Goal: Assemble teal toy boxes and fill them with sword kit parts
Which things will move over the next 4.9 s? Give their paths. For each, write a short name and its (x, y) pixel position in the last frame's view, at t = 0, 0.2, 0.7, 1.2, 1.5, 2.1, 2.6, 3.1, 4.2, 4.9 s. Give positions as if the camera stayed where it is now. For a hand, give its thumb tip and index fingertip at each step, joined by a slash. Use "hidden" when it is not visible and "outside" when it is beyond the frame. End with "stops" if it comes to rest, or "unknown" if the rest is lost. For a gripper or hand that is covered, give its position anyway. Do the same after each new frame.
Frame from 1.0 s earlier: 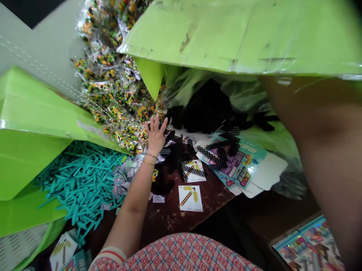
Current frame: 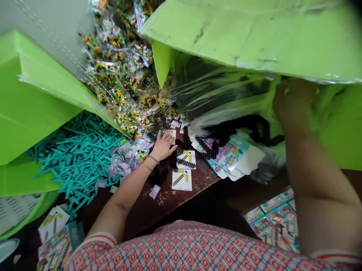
teal toy box: (233, 156) (233, 156) (233, 156) (233, 156) (233, 156) (233, 156) (217, 155) (138, 215) (123, 262) (125, 265)
white instruction card: (182, 179) (182, 179) (174, 177) (176, 177) (177, 176) (174, 179) (174, 186) stops
left hand: (178, 146)/(177, 140) (194, 169)/(195, 156) (186, 199)/(187, 183) (186, 197)/(187, 182) (186, 196)/(186, 182) (180, 193)/(182, 186) (158, 212)/(160, 204) unknown

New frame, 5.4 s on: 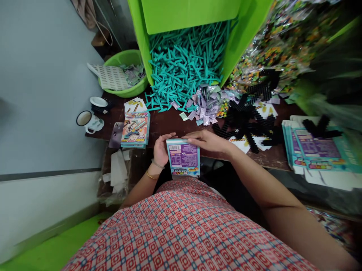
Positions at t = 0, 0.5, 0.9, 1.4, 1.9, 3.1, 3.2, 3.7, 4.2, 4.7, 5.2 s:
teal toy box: (184, 157) (188, 161) (180, 122) (178, 128) (182, 133) (192, 133) (191, 133) (185, 130) (187, 130) (178, 124) (175, 121)
white instruction card: (240, 144) (240, 144) (240, 144) (240, 144) (240, 144) (237, 150) (235, 144) (193, 129) hidden hidden hidden
black studded sword plate: (321, 129) (321, 129) (321, 129) (321, 129) (321, 129) (321, 129) (321, 129) (321, 129) (321, 129) (313, 124) (190, 127)
small lilac packet: (213, 136) (213, 136) (213, 140) (214, 145) (211, 153) hidden hidden hidden hidden hidden hidden
left hand: (163, 136)/(172, 139) (172, 151)/(176, 149) (158, 134)/(155, 121) (198, 150)/(197, 133) (193, 156)/(193, 151) (178, 133)/(184, 135) (177, 130)/(183, 132) (174, 125)/(180, 128) (175, 125)/(181, 126) (194, 147)/(192, 143) (193, 129)/(195, 124)
right hand: (187, 142)/(180, 140) (187, 147)/(182, 145) (182, 141)/(185, 124) (211, 159)/(213, 147) (215, 155)/(211, 152) (247, 149)/(243, 150) (250, 144)/(247, 146) (194, 141)/(185, 138) (226, 121)/(223, 113) (308, 123)/(312, 121) (223, 113)/(223, 102)

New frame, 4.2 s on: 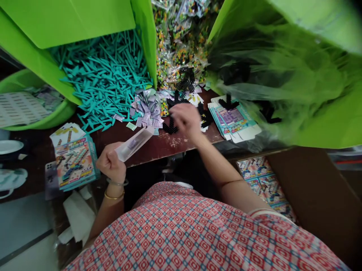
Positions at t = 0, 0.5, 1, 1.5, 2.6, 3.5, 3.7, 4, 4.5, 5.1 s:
teal toy box: (135, 144) (128, 139) (122, 137) (122, 137) (122, 137) (123, 147) (144, 171) (152, 172) (153, 177) (141, 142)
black studded sword plate: (228, 102) (223, 102) (139, 137) (134, 138) (135, 144) (154, 122) (161, 114) (136, 158) hidden hidden
small bag of colorful bricks: (164, 107) (164, 107) (161, 106) (139, 128) (127, 144) (155, 135) (164, 132) (151, 163) hidden hidden
teal plastic stick tool: hidden hidden hidden hidden (132, 144) (164, 132) (175, 128) (153, 147) (144, 161) hidden
left hand: (108, 149)/(122, 145) (149, 155)/(147, 152) (140, 140)/(141, 134) (134, 140)/(136, 139) (134, 140)/(132, 139) (100, 146)/(105, 146) (120, 144)/(124, 149) (129, 152)/(138, 152) (131, 149)/(138, 153) (113, 131)/(124, 132)
right hand: (162, 124)/(157, 118) (219, 105)/(221, 102) (164, 114)/(160, 105) (156, 128)/(149, 125) (142, 154)/(137, 147) unknown

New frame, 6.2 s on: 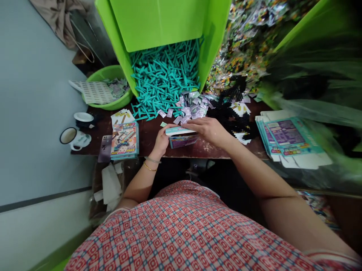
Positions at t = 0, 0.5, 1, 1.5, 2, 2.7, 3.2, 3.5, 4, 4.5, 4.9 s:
teal toy box: (183, 136) (182, 137) (181, 137) (165, 134) (145, 135) (120, 137) stops
teal toy box: (291, 138) (291, 138) (291, 138) (291, 138) (291, 136) (197, 135) (177, 150) (170, 163) (167, 165) (169, 163) (171, 162)
left hand: (174, 130)/(177, 129) (168, 133)/(174, 126) (173, 140)/(173, 136) (156, 152)/(149, 142) unknown
right hand: (189, 131)/(180, 126) (186, 131)/(179, 126) (188, 135)/(179, 130) (201, 132)/(195, 117) (268, 140)/(280, 137) (194, 147)/(195, 135) (191, 143)/(185, 136) (186, 146)/(180, 153) (171, 145)/(168, 144) (168, 146)/(161, 143) (171, 149)/(165, 145)

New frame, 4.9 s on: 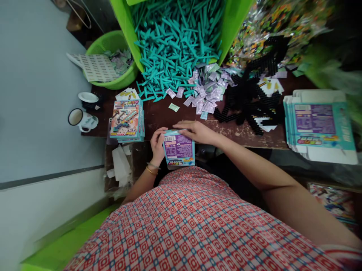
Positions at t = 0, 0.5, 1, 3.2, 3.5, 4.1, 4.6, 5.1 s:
teal toy box: (179, 148) (179, 136) (175, 124) (189, 121) (187, 122) (185, 123) (183, 122) (192, 122)
white instruction card: hidden hidden (279, 82) (275, 79) (278, 81) (286, 85) (317, 78) (345, 55)
white instruction card: hidden hidden hidden hidden hidden hidden (291, 96) (300, 97)
left hand: (161, 133)/(164, 135) (150, 123)/(156, 122) (194, 149)/(190, 132) (171, 125)/(174, 126) (169, 124)/(173, 126) (168, 124)/(171, 125) (168, 124)/(171, 125) (175, 121)/(179, 123)
right hand: (180, 134)/(172, 129) (184, 140)/(181, 125) (201, 125)/(199, 118) (259, 86)/(266, 79) unknown

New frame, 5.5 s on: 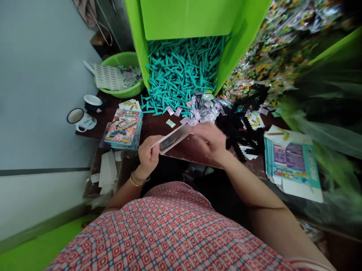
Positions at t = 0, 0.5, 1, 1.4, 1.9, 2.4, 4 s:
teal toy box: (173, 139) (171, 133) (175, 137) (181, 136) (181, 137) (181, 137) (177, 131)
teal plastic stick tool: hidden hidden hidden (187, 136) (196, 138) (191, 120) (209, 100)
black studded sword plate: hidden hidden hidden (259, 90) (259, 92) (203, 127) (226, 112)
small bag of colorful bricks: hidden hidden hidden hidden (233, 84) (230, 85) (223, 116)
left hand: (159, 143)/(167, 140) (152, 138)/(160, 136) (171, 150)/(177, 145) (186, 149)/(184, 138) (203, 129)/(203, 129) (193, 129)/(195, 129) (168, 118)/(170, 125)
right hand: (190, 133)/(183, 127) (186, 113)/(185, 113) (197, 112)/(193, 112) (196, 128)/(190, 131) (263, 89)/(262, 92) (222, 97)/(220, 83) (216, 128)/(223, 108)

